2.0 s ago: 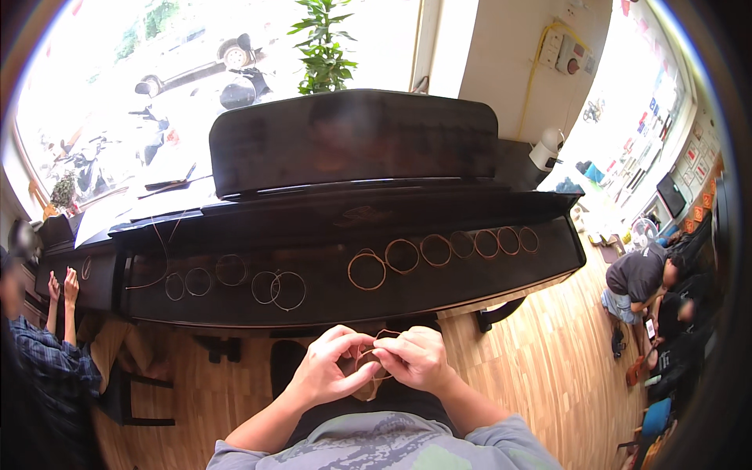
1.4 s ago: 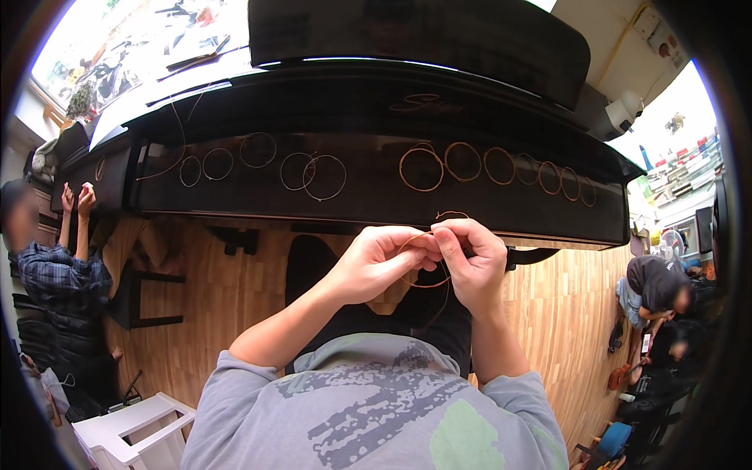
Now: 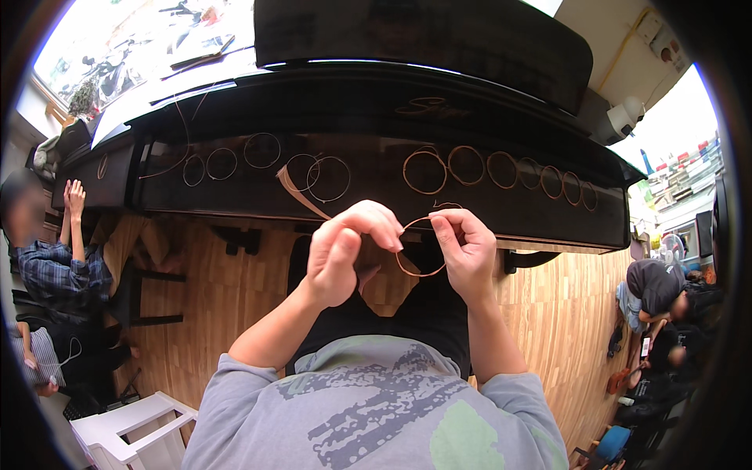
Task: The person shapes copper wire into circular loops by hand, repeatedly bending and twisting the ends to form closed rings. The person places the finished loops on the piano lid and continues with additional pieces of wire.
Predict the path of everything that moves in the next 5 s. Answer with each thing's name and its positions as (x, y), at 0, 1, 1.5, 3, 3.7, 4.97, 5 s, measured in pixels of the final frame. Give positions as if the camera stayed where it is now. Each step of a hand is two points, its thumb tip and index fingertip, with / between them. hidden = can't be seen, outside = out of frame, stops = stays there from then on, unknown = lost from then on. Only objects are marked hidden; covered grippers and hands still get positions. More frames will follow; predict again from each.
coiled copper wire: (422, 246) (401, 248) (401, 244) (402, 257) (398, 258) (413, 262) (413, 262)
left hand: (347, 230)/(385, 247) (401, 224)/(366, 216) (389, 209)/(358, 202) (412, 226)/(381, 216) (418, 227)/(388, 216) (408, 222)/(382, 210) (410, 222)/(382, 210)
right hand: (435, 222)/(434, 220) (433, 222)/(427, 196) (441, 234)/(441, 224) (419, 237)/(407, 237) (411, 243)/(411, 249) (442, 254)/(420, 245) (442, 256)/(420, 246)

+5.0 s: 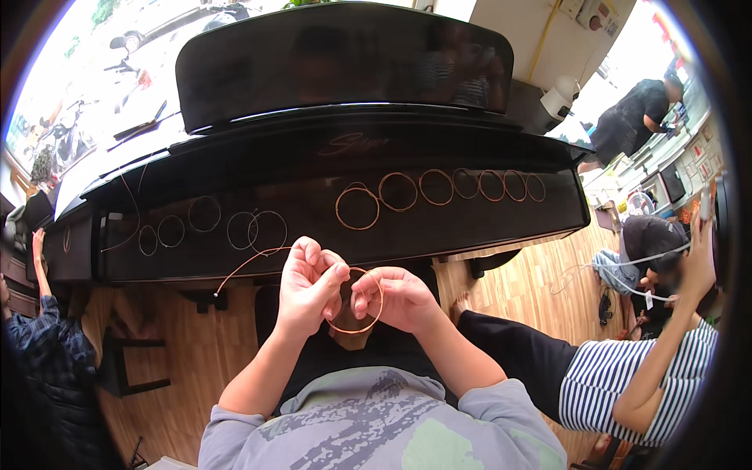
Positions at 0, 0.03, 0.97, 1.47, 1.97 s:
left hand: (339, 264)/(314, 257) (341, 264)/(313, 257) (361, 253)/(329, 247) (354, 260)/(325, 257) (338, 254)/(309, 249)
right hand: (379, 288)/(356, 283) (379, 289)/(356, 284) (383, 270)/(376, 261) (373, 279)/(367, 264) (398, 271)/(385, 263)

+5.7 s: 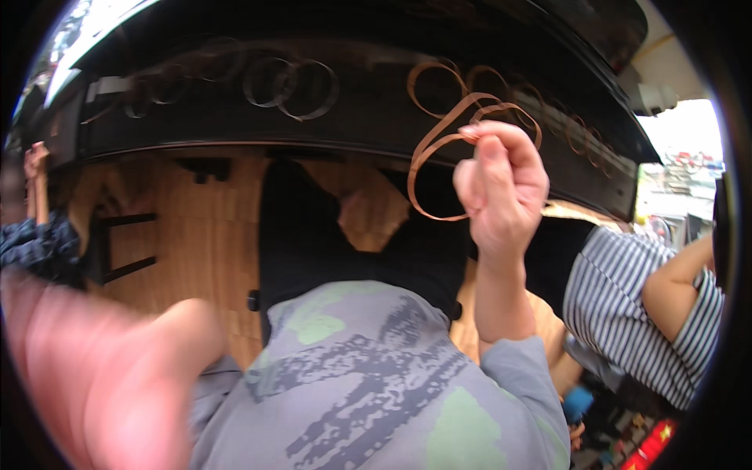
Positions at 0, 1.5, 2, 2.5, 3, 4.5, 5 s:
coiled copper wire: (449, 170) (411, 157) (406, 162) (400, 198) (418, 238) (445, 201) (405, 226)
left hand: (292, 192)/(234, 97) (344, 141)/(350, 135) (347, 138)/(314, 166) (409, 173)/(385, 125) (404, 223)/(410, 207) (339, 185)/(382, 211) (385, 198)/(402, 224)
right hand: (492, 143)/(474, 132) (454, 114)/(436, 111) (453, 121)/(436, 117) (446, 172)/(438, 159) (443, 216)/(435, 209) (488, 156)/(482, 136) (447, 149)/(434, 139)

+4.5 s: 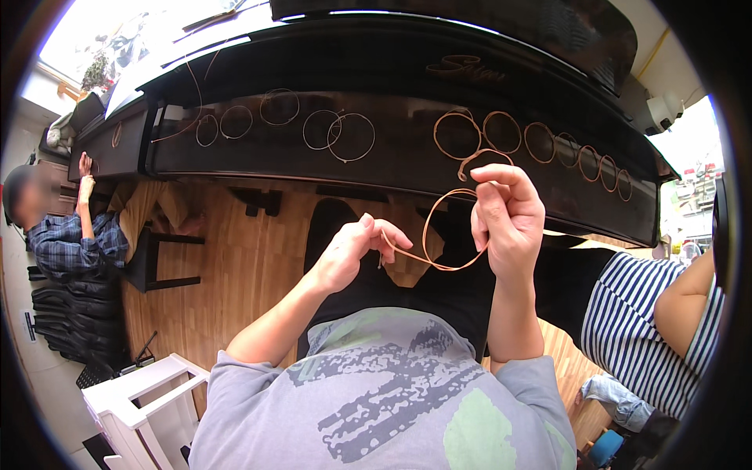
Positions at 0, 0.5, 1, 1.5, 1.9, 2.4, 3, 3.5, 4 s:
coiled copper wire: (452, 228) (419, 248) (413, 259) (409, 270) (404, 252) (407, 207) (418, 181) (412, 177) (422, 170)
left hand: (370, 217)/(407, 240) (404, 226)/(419, 248) (402, 235)/(417, 254) (407, 247)/(422, 245) (404, 225)/(415, 224) (396, 181)/(408, 190) (404, 159)/(413, 169) (407, 160)/(413, 169) (410, 150)/(418, 158)
right hand: (481, 188)/(476, 172) (449, 185)/(440, 178) (440, 209)/(430, 195) (441, 214)/(438, 202) (443, 227)/(439, 217) (445, 183)/(451, 180) (442, 146)/(437, 145) (429, 163)/(422, 158) (451, 138)/(448, 142)

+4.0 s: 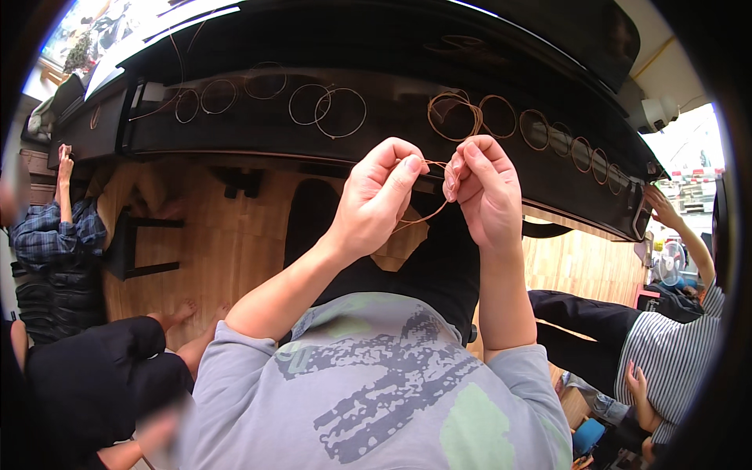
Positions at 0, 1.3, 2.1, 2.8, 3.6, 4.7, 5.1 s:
coiled copper wire: (425, 188) (402, 185) (404, 240) (408, 262) (399, 319) (551, 253) (499, 302)
left hand: (411, 159)/(421, 171) (402, 160)/(397, 156) (396, 193)/(403, 202) (387, 217)/(394, 228) (398, 251)/(397, 260) (375, 268)/(380, 267) (415, 302)/(432, 300)
right hand: (471, 146)/(465, 149) (438, 188)/(420, 209) (470, 202)/(442, 208) (474, 236)/(476, 225) (416, 294)/(429, 283) (600, 235)/(575, 225) (538, 234)/(526, 232)

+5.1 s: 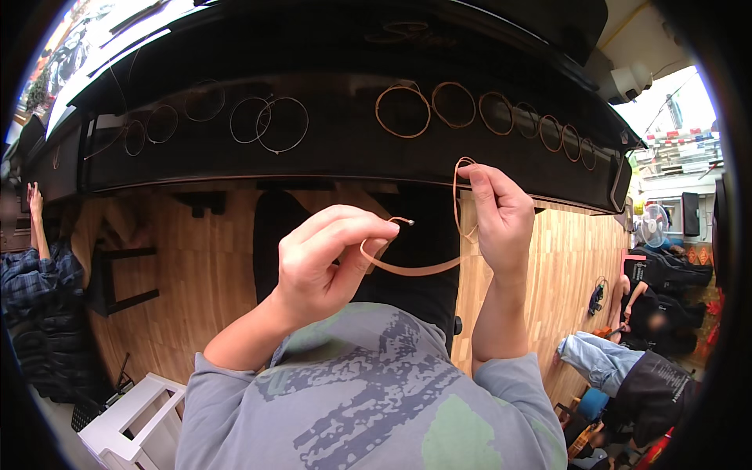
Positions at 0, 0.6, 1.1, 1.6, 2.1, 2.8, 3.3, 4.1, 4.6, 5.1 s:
coiled copper wire: (452, 229) (402, 229) (381, 276) (379, 274) (467, 234) (382, 249) (375, 258) (386, 265) (341, 310) (354, 280)
left hand: (378, 236)/(390, 227) (408, 239)/(430, 229) (389, 264)/(395, 254) (367, 250)/(378, 239) (333, 248)/(343, 269) (344, 252)/(363, 279) (344, 281)/(371, 300) (356, 270)/(388, 288) (366, 286)/(372, 303) (344, 253)/(348, 269)
right hand: (477, 172)/(467, 174) (433, 214)/(430, 213) (394, 249)/(411, 261) (391, 267)/(405, 269) (512, 183)/(494, 217) unknown

